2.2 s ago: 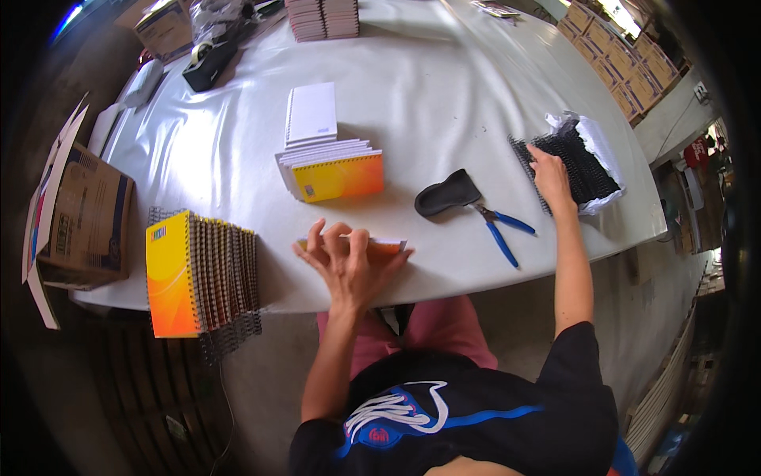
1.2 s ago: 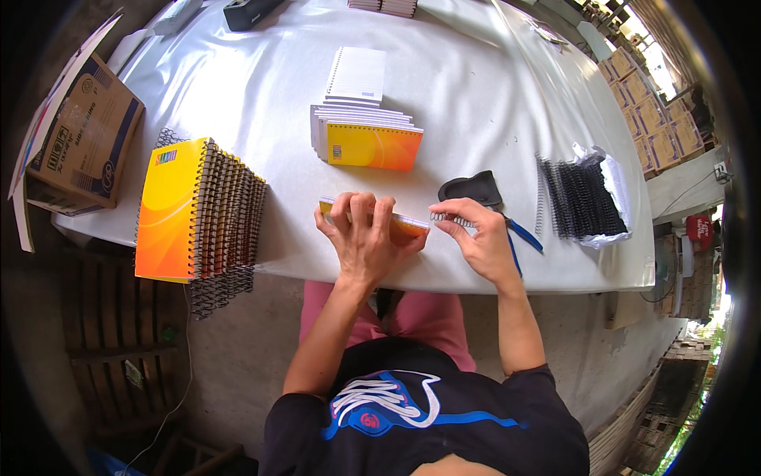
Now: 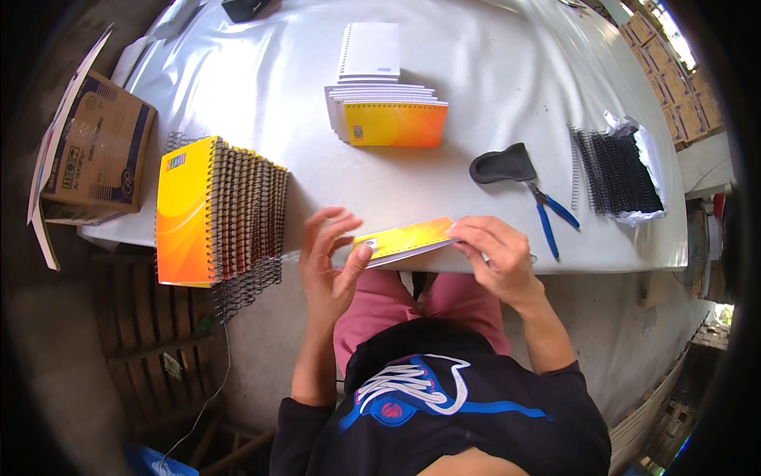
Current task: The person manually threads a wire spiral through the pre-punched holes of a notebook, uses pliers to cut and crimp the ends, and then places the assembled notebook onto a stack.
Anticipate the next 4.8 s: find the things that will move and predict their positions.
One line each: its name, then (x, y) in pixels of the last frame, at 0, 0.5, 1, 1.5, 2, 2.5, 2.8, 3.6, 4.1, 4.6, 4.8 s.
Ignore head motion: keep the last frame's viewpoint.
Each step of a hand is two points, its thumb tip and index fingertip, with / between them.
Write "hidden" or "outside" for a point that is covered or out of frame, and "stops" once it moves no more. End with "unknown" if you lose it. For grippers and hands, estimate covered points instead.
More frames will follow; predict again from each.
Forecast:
yellow-orange notebook: (404, 240) (420, 237) (420, 227) (421, 232) (442, 232) (441, 237) (431, 238) (441, 236) (436, 227) (442, 215) (445, 220)
black wire spiral: hidden hidden (491, 210) (503, 236) (499, 243) (514, 251) (501, 262) (510, 265) (495, 261) (493, 243) (487, 239)
black rubber pad: (503, 165) (503, 165) (503, 165) (503, 165) (503, 165) (503, 165) (503, 165) (488, 225) (524, 244) (479, 210) (475, 212)
left hand: (381, 253)/(360, 226) (378, 239)/(377, 220) (376, 199)/(343, 186) (456, 238)/(444, 209) (450, 238)/(427, 218) (451, 235)/(426, 222) (451, 247)/(427, 224) (469, 254)/(435, 234) (467, 250)/(434, 222) (465, 230)/(440, 200) (462, 235)/(437, 199)
right hand: (457, 244)/(457, 232) (476, 237)/(473, 225) (471, 214)/(474, 196) (487, 241)/(492, 215) (470, 243)/(478, 226) (462, 241)/(473, 232) (502, 212)/(490, 183) (490, 223)/(484, 212) (504, 243)/(509, 235) (478, 210)/(477, 201) (476, 205)/(469, 197)

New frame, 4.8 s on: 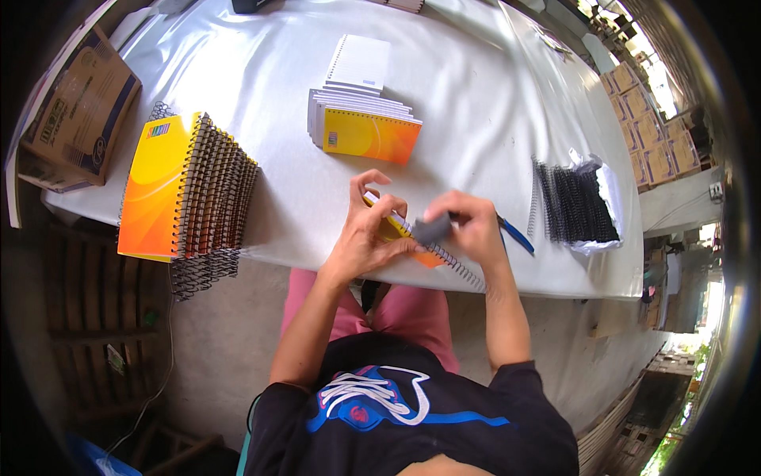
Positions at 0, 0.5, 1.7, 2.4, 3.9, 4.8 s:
yellow-orange notebook: (404, 233) (411, 248) (397, 209) (380, 194) (163, 183) (148, 186)
black wire spiral: (444, 255) (426, 250) (399, 202) (403, 189) (130, 172) (123, 175)
black wire spiral: (531, 202) (531, 202) (531, 202) (531, 202) (531, 202) (495, 164)
black rubber pad: (434, 228) (422, 205) (445, 177) stops
blue-handled pliers: (512, 234) (512, 234) (428, 251) (408, 290) (488, 238) (488, 238)
left hand: (419, 250)/(399, 213) (417, 252)/(374, 208) (377, 224)/(376, 198) (371, 231)/(373, 211) (96, 235)/(131, 178) (368, 139)/(378, 125)
right hand: (436, 222)/(431, 214) (425, 207)/(417, 196) (411, 275)/(411, 237) (420, 291)/(395, 258) (179, 107)/(182, 107) (496, 187)/(494, 152)

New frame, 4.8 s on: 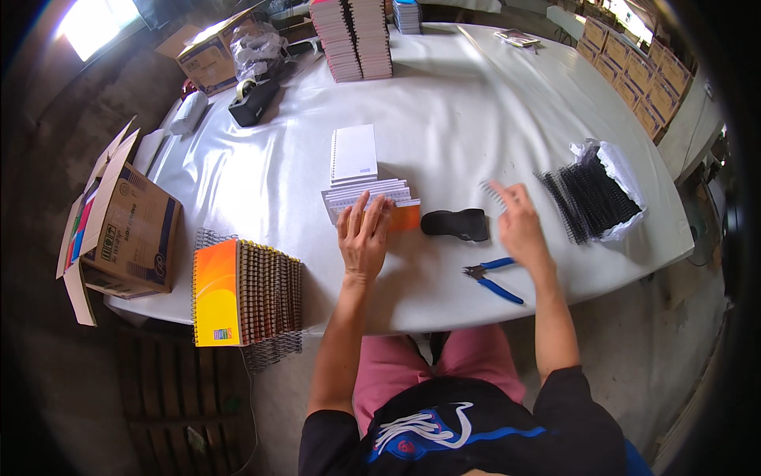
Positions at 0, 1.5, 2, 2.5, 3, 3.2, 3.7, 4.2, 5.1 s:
yellow-orange notebook: (383, 218) (397, 290) (409, 290) (411, 306) (410, 302) (411, 298) (417, 300) (423, 301) (425, 298)
black wire spiral: (496, 196) (463, 282) (458, 274) (477, 282) (470, 289) (474, 292) (474, 301) (479, 302) (473, 307)
black rubber pad: (455, 224) (455, 224) (455, 224) (455, 224) (455, 224) (455, 224) (455, 224) (464, 214) (453, 267)
left hand: (384, 214)/(387, 199) (427, 295)/(412, 268) (419, 283)/(410, 274) (452, 295)/(419, 294) (448, 296)/(419, 293) (450, 295)/(416, 295) (447, 301)/(418, 294) (448, 301)/(412, 298) (445, 305)/(410, 289)
right hand: (507, 215)/(494, 184) (456, 296)/(447, 260) (442, 283)/(438, 271) (480, 286)/(467, 269) (461, 296)/(453, 283) (466, 297)/(457, 288) (468, 306)/(451, 288) (485, 215)/(471, 205) (465, 268)/(456, 265)

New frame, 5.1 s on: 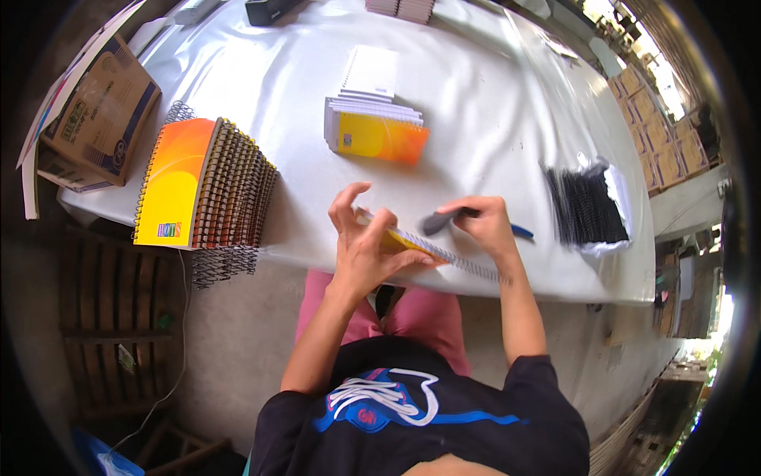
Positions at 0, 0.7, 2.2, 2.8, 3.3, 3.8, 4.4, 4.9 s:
yellow-orange notebook: (402, 244) (411, 247) (427, 200) (421, 192) (426, 208) (346, 58) (185, 179) (175, 176)
black wire spiral: (466, 265) (446, 254) (436, 194) (427, 183) (425, 170) (362, 34) (212, 189) (199, 188)
black rubber pad: (444, 219) (447, 231) (492, 170) stops
blue-handled pliers: (517, 233) (517, 233) (433, 235) (433, 255) (487, 226) stops
notebook cover sheet: (382, 139) (382, 139) (382, 139) (382, 139) (382, 139) (382, 139) (382, 139) (348, 180)
left hand: (423, 257)/(392, 229) (421, 253)/(372, 216) (399, 217)/(393, 204) (393, 219)/(384, 210) (373, 237)/(336, 212) (134, 235)/(123, 202) (144, 238)/(151, 186) (288, 369)/(257, 358)
right hand: (452, 225)/(444, 219) (426, 216)/(415, 209) (420, 254)/(423, 222) (437, 263)/(428, 241) (486, 228)/(510, 175) outside (203, 61)/(203, 50) (369, 213)/(323, 177)

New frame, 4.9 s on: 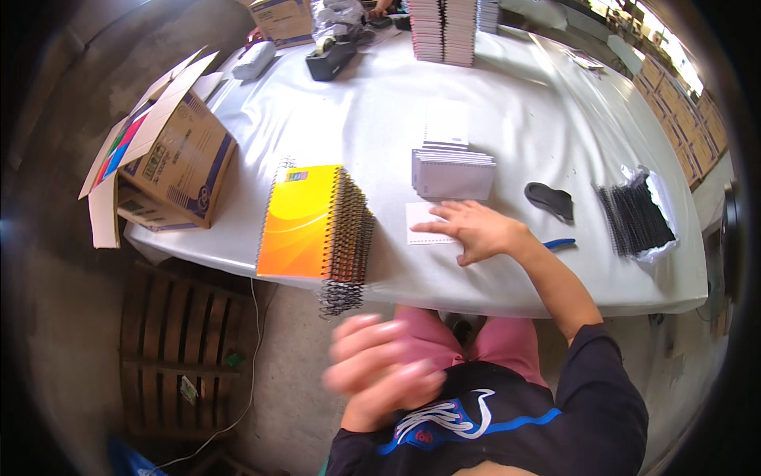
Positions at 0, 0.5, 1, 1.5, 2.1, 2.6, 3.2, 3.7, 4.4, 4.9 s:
yellow-orange notebook: (455, 180) (457, 184) (449, 188) (450, 190) (450, 192) (449, 190) (467, 224) (467, 252) stops
black wire spiral: hidden hidden hidden hidden (609, 204) (588, 179) (589, 226) (509, 278) (530, 249) (531, 254)
notebook cover sheet: (434, 223) (455, 187) hidden hidden hidden hidden hidden hidden hidden hidden
left hand: (423, 371)/(403, 361) (462, 201)/(463, 160) (451, 188)/(457, 177) (451, 191)/(453, 184) (460, 221)/(460, 186) (461, 230)/(459, 186) (492, 231)/(483, 218) (497, 263)/(479, 236) (502, 259)/(486, 237) (508, 265)/(490, 237)
right hand: (455, 251)/(414, 221) (477, 192)/(474, 158) (596, 217)/(607, 203) (628, 197)/(630, 190) (617, 204)/(617, 196) (591, 179)/(587, 168) (583, 223)/(573, 196) (510, 287)/(507, 251) (521, 256)/(516, 241) (520, 262)/(517, 246)

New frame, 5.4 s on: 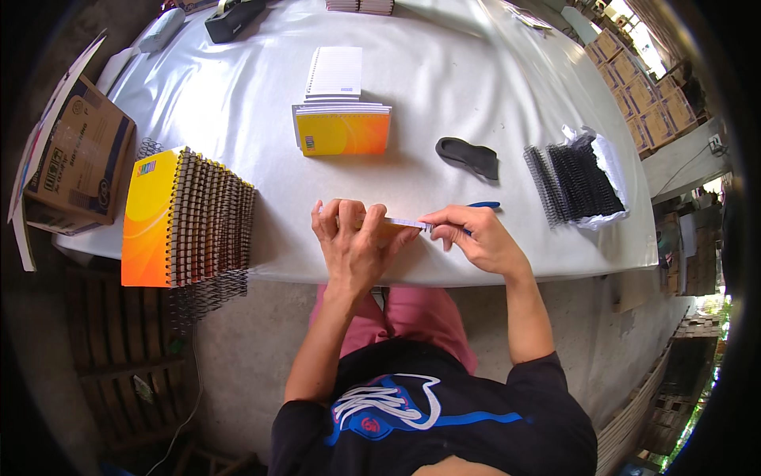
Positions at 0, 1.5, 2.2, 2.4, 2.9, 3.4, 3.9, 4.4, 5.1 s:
yellow-orange notebook: (376, 227) (374, 223) (394, 232) (391, 233) (378, 201) (371, 198) (370, 189) (364, 224) (161, 214)
black wire spiral: (452, 232) (454, 243) (411, 231) (404, 231) (382, 193) (378, 193) (382, 184) (369, 186) (131, 211)
black rubber pad: (467, 157) (414, 227) (399, 197) (388, 199) (435, 172) stops
blue-handled pliers: (483, 208) (483, 208) (483, 208) (483, 208) (477, 227) (401, 245) (395, 277) (495, 252) (495, 252)
left hand: (408, 231)/(379, 216) (406, 238)/(367, 210) (410, 242)/(349, 202) (405, 239)/(348, 204) (373, 214)/(360, 199) (372, 224)/(358, 195) (365, 227)/(355, 198) (295, 271)/(261, 237) (126, 279)/(129, 238)
right hand: (436, 238)/(423, 219) (427, 210)/(415, 205) (397, 199)/(379, 194) (407, 193)/(387, 184) (473, 241)/(480, 211) (395, 268)/(391, 227) (407, 267)/(386, 250) (436, 226)/(444, 162) (168, 168)/(174, 143)

